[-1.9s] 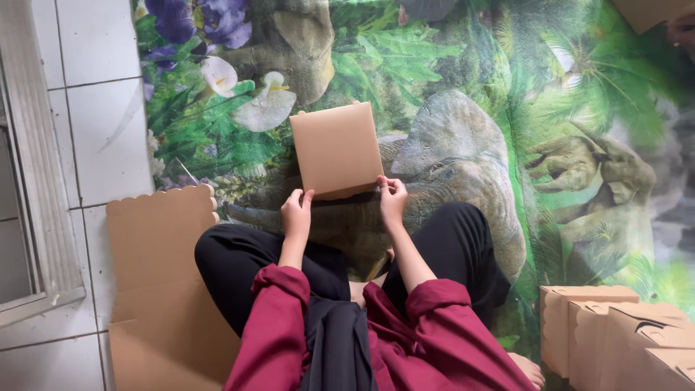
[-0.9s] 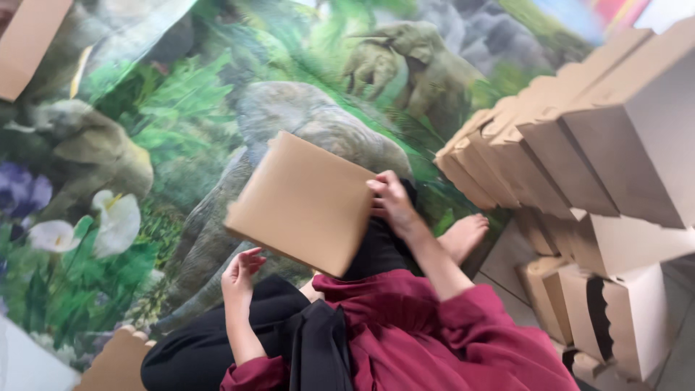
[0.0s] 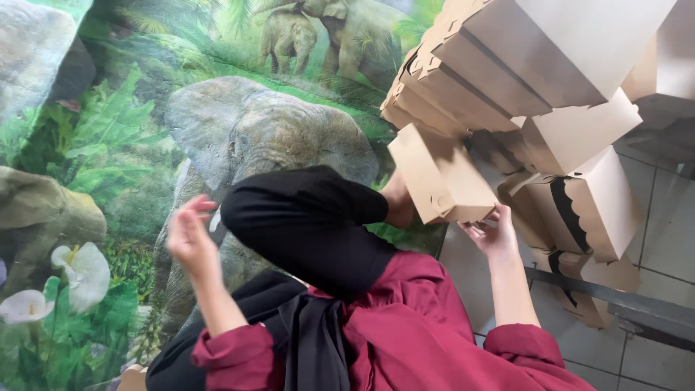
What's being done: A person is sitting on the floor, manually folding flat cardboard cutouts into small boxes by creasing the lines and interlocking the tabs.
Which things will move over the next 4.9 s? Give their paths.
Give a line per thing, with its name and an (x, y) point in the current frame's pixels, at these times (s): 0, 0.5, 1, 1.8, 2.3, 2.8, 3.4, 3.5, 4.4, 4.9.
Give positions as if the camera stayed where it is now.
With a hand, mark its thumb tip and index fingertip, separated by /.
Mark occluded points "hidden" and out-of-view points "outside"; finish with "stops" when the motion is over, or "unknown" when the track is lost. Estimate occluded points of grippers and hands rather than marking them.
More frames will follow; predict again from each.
folded brown cardboard box: (440, 176) (452, 189) (427, 166) stops
flat scalloped cardboard cutout: (132, 380) (132, 380) (132, 380) outside outside outside outside outside (177, 271) (108, 220)
left hand: (185, 209)/(204, 198) (145, 278)/(159, 265) outside outside outside outside outside outside (200, 327)/(169, 335) (188, 311)/(179, 311)
right hand: (495, 201)/(489, 208) (482, 226)/(488, 231) (455, 206)/(437, 196) (209, 306)/(218, 295) outside outside outside outside (260, 217)/(247, 197) (223, 199)/(221, 179)

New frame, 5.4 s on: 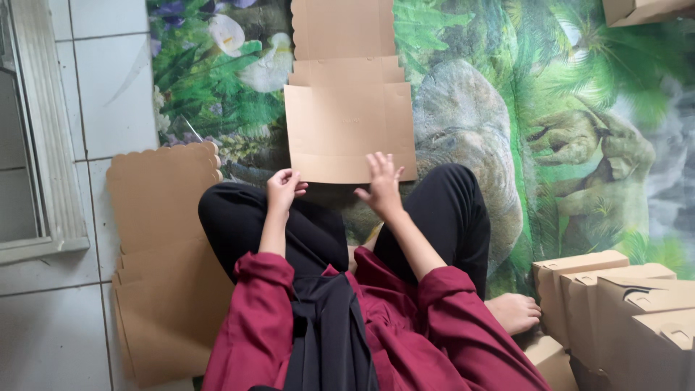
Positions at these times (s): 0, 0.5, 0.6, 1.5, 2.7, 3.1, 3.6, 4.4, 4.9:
flat scalloped cardboard cutout: (347, 83) (394, 48) (374, 55) (340, 83) (315, 83) (265, 126) (269, 123) stops
left hand: (298, 173)/(296, 171) (298, 171)/(306, 164) (310, 171)/(311, 162) (320, 190)/(310, 183) (311, 164)/(317, 146) (332, 176)/(337, 165) (348, 173)/(353, 165) (350, 170)/(353, 168) (352, 177)/(353, 176)
right hand: (361, 190)/(370, 155) (396, 136)/(401, 126) (394, 151)/(400, 148) (331, 206)/(329, 175) (343, 187)/(328, 174) (373, 180)/(361, 165) (368, 165)/(358, 160) (370, 165)/(369, 162) (360, 169)/(363, 171)

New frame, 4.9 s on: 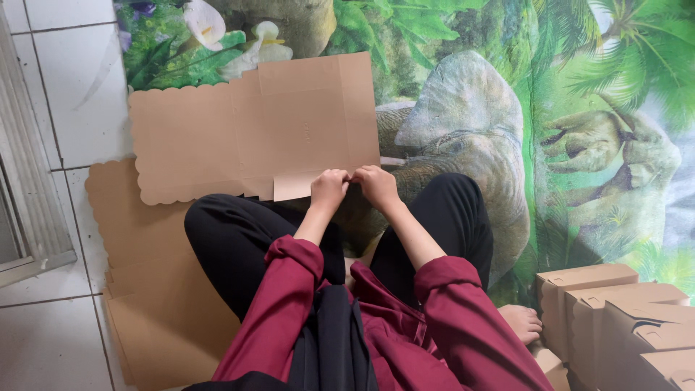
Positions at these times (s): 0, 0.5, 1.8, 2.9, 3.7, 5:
flat scalloped cardboard cutout: (257, 130) (256, 132) (283, 126) (294, 62) (327, 84) (329, 83)
left hand: (346, 184)/(347, 182) (342, 187)/(346, 178) (310, 167)/(315, 163) (301, 193)/(300, 158) (322, 185)/(329, 184) (336, 200)/(321, 172)
right hand: (355, 178)/(357, 181) (361, 181)/(356, 173) (384, 152)/(392, 151) (379, 152)/(362, 131) (383, 171)/(380, 174) (405, 177)/(402, 157)

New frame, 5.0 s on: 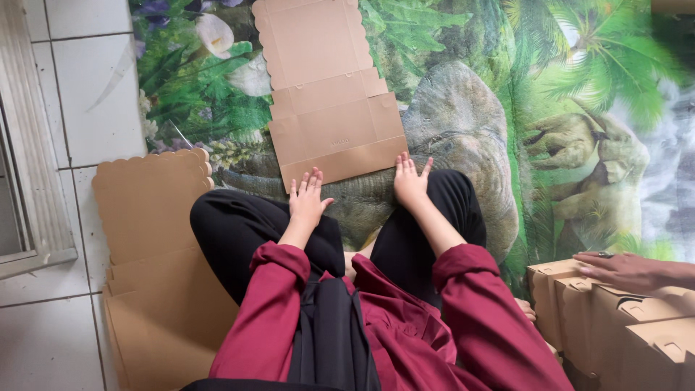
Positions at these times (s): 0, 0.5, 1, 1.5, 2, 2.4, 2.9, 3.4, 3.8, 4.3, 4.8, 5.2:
flat scalloped cardboard cutout: (328, 89) (324, 95) (301, 99) (302, 114) (302, 109) (307, 114) (307, 118) (304, 116) (305, 112) stops
left hand: (334, 199)/(320, 173) (269, 180)/(273, 167) (220, 217)/(220, 207) (219, 213)/(221, 203) (222, 208)/(218, 198) (331, 179)/(333, 169) (340, 154)/(339, 150) (359, 179)/(369, 151) (363, 172)/(368, 144) (361, 177)/(367, 155) (361, 173)/(364, 150) (354, 168)/(347, 147)
right hand: (400, 176)/(396, 158) (349, 174)/(344, 144) (311, 208)/(324, 198) (357, 193)/(358, 170) (364, 177)/(350, 156) (374, 171)/(370, 170) (388, 166)/(387, 160) (386, 152)/(391, 140) (384, 171)/(375, 145) (395, 176)/(376, 149) (407, 167)/(395, 149) (413, 167)/(401, 151)

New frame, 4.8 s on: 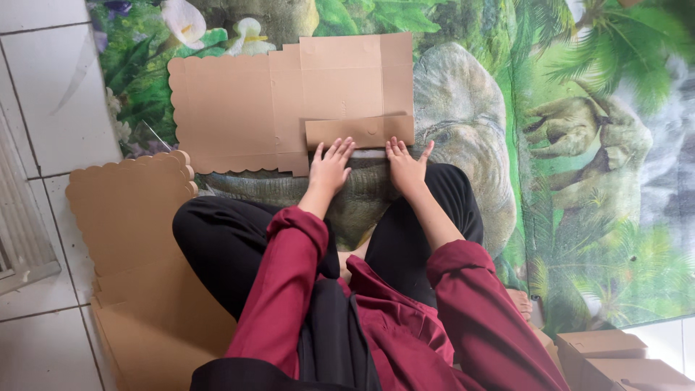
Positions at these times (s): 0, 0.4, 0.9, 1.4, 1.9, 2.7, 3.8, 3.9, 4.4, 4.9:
flat scalloped cardboard cutout: (291, 106) (289, 105) (287, 102) (290, 107) (304, 108) (329, 115) (328, 114) (327, 115) stops
left hand: (352, 169)/(354, 144) (344, 165)/(335, 142) (330, 161)/(320, 142) (276, 169)/(271, 154) (261, 180)/(261, 167) (322, 194)/(320, 174) (328, 175)/(335, 161) (328, 172)/(333, 159) (304, 185)/(320, 164) (278, 191)/(275, 171)
right hand: (400, 162)/(387, 143) (407, 162)/(393, 145) (406, 164)/(393, 144) (382, 163)/(383, 140) (325, 154)/(320, 152) (339, 179)/(342, 173) (352, 170)/(338, 155) (353, 172)/(337, 157) (356, 177)/(339, 159) (335, 164)/(325, 155)

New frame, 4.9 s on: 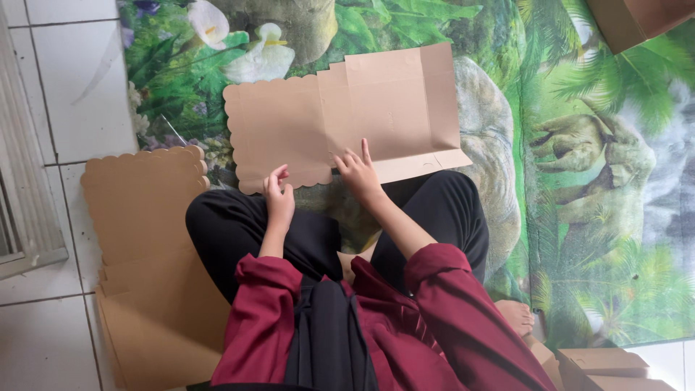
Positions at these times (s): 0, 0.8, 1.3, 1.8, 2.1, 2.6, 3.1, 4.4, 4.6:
flat scalloped cardboard cutout: (342, 122) (373, 106) (371, 103) (372, 97) (374, 98) (371, 96) (374, 100) (374, 97) (376, 103)
left hand: (289, 189)/(288, 168) (326, 194)/(323, 176) (331, 192)/(325, 168) (321, 166)/(322, 165) (322, 169)/(312, 163) (316, 166)/(301, 159) (335, 172)/(337, 153) (289, 179)/(297, 154) (235, 186)/(244, 167)
right hand: (347, 165)/(338, 156) (373, 172)/(356, 160) (374, 166)/(357, 155) (362, 152)/(363, 153) (357, 150)/(360, 148) (357, 174)/(341, 153) (353, 174)/(337, 155) (369, 174)/(358, 150) (354, 185)/(345, 158)

